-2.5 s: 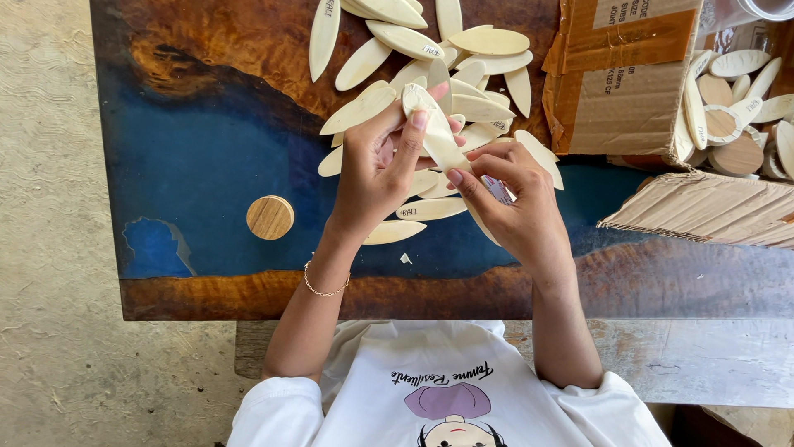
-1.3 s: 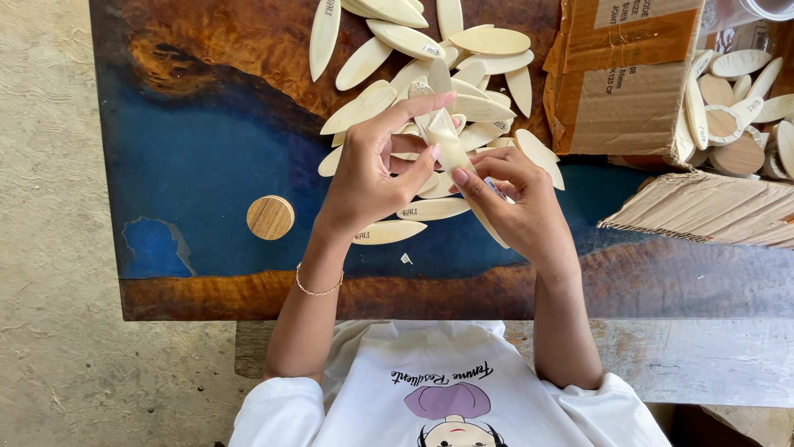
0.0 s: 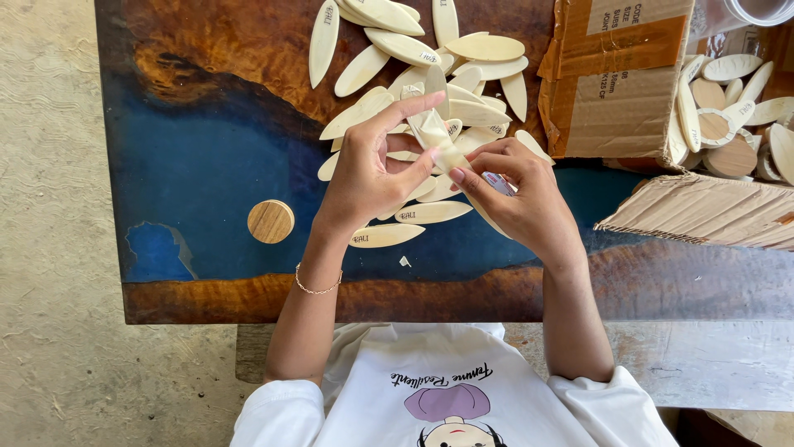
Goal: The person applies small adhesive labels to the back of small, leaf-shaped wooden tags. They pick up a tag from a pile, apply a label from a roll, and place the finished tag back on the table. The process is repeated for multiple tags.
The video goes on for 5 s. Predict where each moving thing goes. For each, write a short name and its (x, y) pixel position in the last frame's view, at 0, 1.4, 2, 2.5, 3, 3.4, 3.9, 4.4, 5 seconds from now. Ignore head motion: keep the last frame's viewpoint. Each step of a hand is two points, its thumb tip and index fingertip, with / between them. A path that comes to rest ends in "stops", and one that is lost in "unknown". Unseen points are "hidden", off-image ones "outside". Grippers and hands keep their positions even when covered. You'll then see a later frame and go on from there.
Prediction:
leaf-shaped wooden tag: (427, 124) (427, 124) (427, 124) (431, 126) (433, 127) (445, 134) stops
roll of masking tape: (495, 199) (499, 195) (500, 196) (498, 195) (485, 204) (476, 218) (460, 219) stops
left hand: (434, 155)/(442, 93) (437, 154)/(441, 93) (444, 161)/(441, 92) (451, 167)/(445, 89) (453, 164)/(450, 90) (462, 175)/(469, 113) (465, 163)/(475, 114) (458, 165)/(467, 113) (456, 160)/(469, 113)
right hand: (450, 172)/(453, 184) (454, 178)/(458, 189) (459, 180)/(456, 182) (461, 181)/(459, 171) (454, 181)/(459, 172) (462, 175)/(469, 158) (467, 171)/(470, 164) stops

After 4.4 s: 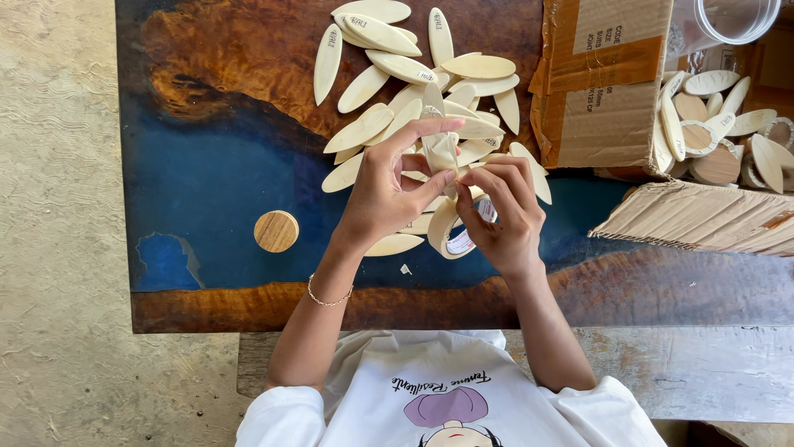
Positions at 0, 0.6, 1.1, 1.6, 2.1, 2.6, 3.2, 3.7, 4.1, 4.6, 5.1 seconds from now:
roll of masking tape: (460, 226) (461, 224) (453, 224) (459, 229) (460, 221) (461, 224) (465, 224) (473, 246) (471, 259) stops
left hand: (456, 173)/(463, 125) (454, 168)/(465, 124) (461, 167)/(472, 129) (455, 166)/(461, 123) (453, 170)/(456, 114) (443, 167)/(446, 107) (459, 178)/(455, 108) (460, 165)/(443, 80) (466, 177)/(443, 89) (469, 176)/(433, 76) (478, 187)/(439, 91)
right hand: (462, 180)/(459, 174) (462, 175)/(465, 174) (454, 177)/(461, 169) (467, 178)/(453, 183) (460, 183)/(460, 178) (453, 193)/(463, 185) (456, 197)/(467, 185) (471, 211)/(483, 169) (489, 238)/(486, 188) (487, 242)/(476, 195) (485, 204)/(495, 191)

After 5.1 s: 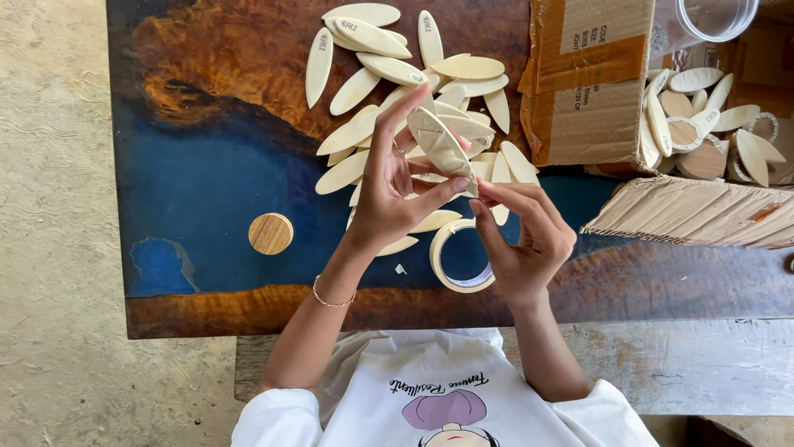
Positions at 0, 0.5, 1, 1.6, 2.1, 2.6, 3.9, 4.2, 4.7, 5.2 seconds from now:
leaf-shaped wooden tag: (442, 147) (440, 146) (445, 148) (442, 143) (441, 143) (433, 136) (450, 147) (448, 148) (455, 153) (459, 154)
left hand: (467, 184)/(426, 91) (466, 184)/(424, 93) (472, 186)/(437, 103) (469, 184)/(429, 92) (468, 182)/(429, 91) (465, 175)/(419, 91) (476, 188)/(444, 93) (474, 187)/(441, 90) (477, 194)/(459, 104) (477, 196)/(464, 105)
right hand: (475, 201)/(484, 188) (477, 195)/(475, 192) (475, 191)/(487, 179) (477, 200)/(485, 179) (475, 200)/(482, 181) (470, 192)/(481, 178) (498, 199)/(475, 176) (478, 186)/(474, 173) (477, 187)/(479, 175) (476, 188)/(477, 189)

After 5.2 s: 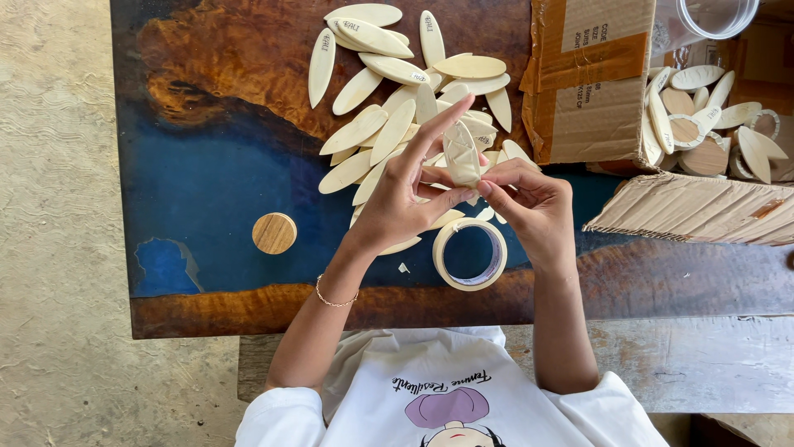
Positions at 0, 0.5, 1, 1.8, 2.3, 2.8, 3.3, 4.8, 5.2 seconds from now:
leaf-shaped wooden tag: (462, 153) (461, 152) (474, 163) (462, 157) (448, 144) (442, 143) (447, 147) (457, 159) (457, 158)
left hand: (481, 194)/(467, 104) (481, 195)/(462, 98) (474, 200)/(486, 113) (475, 190)/(463, 82) (467, 172)/(436, 93) (461, 166)/(429, 96) (467, 175)/(437, 99) (476, 186)/(456, 117) (474, 184)/(458, 119)
right hand: (479, 187)/(480, 187) (477, 187)/(487, 170) (461, 180)/(486, 154) (507, 161)/(490, 143) (478, 186)/(482, 181) (481, 184)/(484, 167) (483, 185)/(481, 174) (490, 183)/(482, 180) (483, 182)/(485, 180)

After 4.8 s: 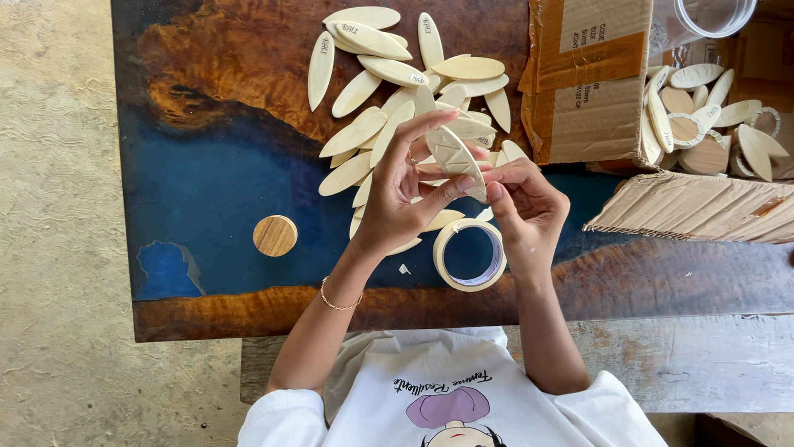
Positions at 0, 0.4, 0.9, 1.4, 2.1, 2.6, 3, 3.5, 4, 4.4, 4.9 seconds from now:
leaf-shaped wooden tag: (457, 160) (457, 158) (460, 151) (448, 147) (456, 146) (448, 149) (450, 149) (462, 152) (467, 150) (465, 149) (706, 81)
left hand: (475, 187)/(455, 118) (474, 184)/(457, 120) (468, 172)/(439, 89) (451, 152)/(452, 134) (439, 139)/(440, 118) (433, 137)/(432, 117) (436, 141)/(438, 118) (443, 156)/(441, 122) (442, 164)/(437, 120) (440, 161)/(433, 111) (397, 121)/(391, 82)
right hand: (489, 183)/(482, 181) (482, 183)/(484, 181) (471, 187)/(482, 174) (474, 171)/(488, 140) (479, 167)/(504, 131) (490, 161)/(491, 158) (488, 160)/(491, 156) (500, 158)/(506, 154) (507, 153)/(512, 150) (506, 149)/(509, 148) (698, 125)/(717, 135)

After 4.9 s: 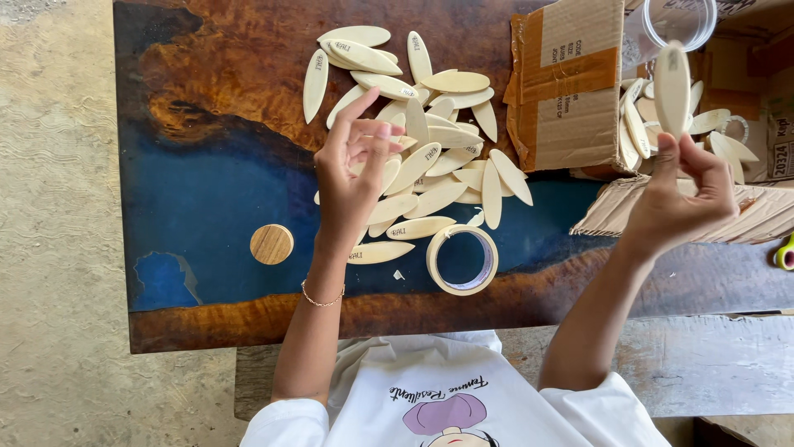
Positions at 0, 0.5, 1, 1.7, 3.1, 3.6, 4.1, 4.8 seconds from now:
leaf-shaped wooden tag: (672, 91) (661, 133) stops
roll of masking tape: (462, 260) (462, 260) (462, 260) (453, 217) (445, 190) (435, 169) (457, 193) (466, 187)
left hand: (389, 130)/(382, 94) (366, 123)/(370, 95) (366, 125)/(361, 97) (460, 221)/(464, 176) (447, 189)/(448, 156) (436, 167)/(428, 132) (459, 206)/(460, 145) (469, 211)/(470, 153)
right hand: (668, 131)/(686, 140) (698, 153)/(726, 146) (490, 240)/(501, 214) (482, 197)/(495, 190) (535, 188)/(548, 193) (529, 192)/(536, 188) (469, 187)/(484, 156) (488, 151)/(490, 147)

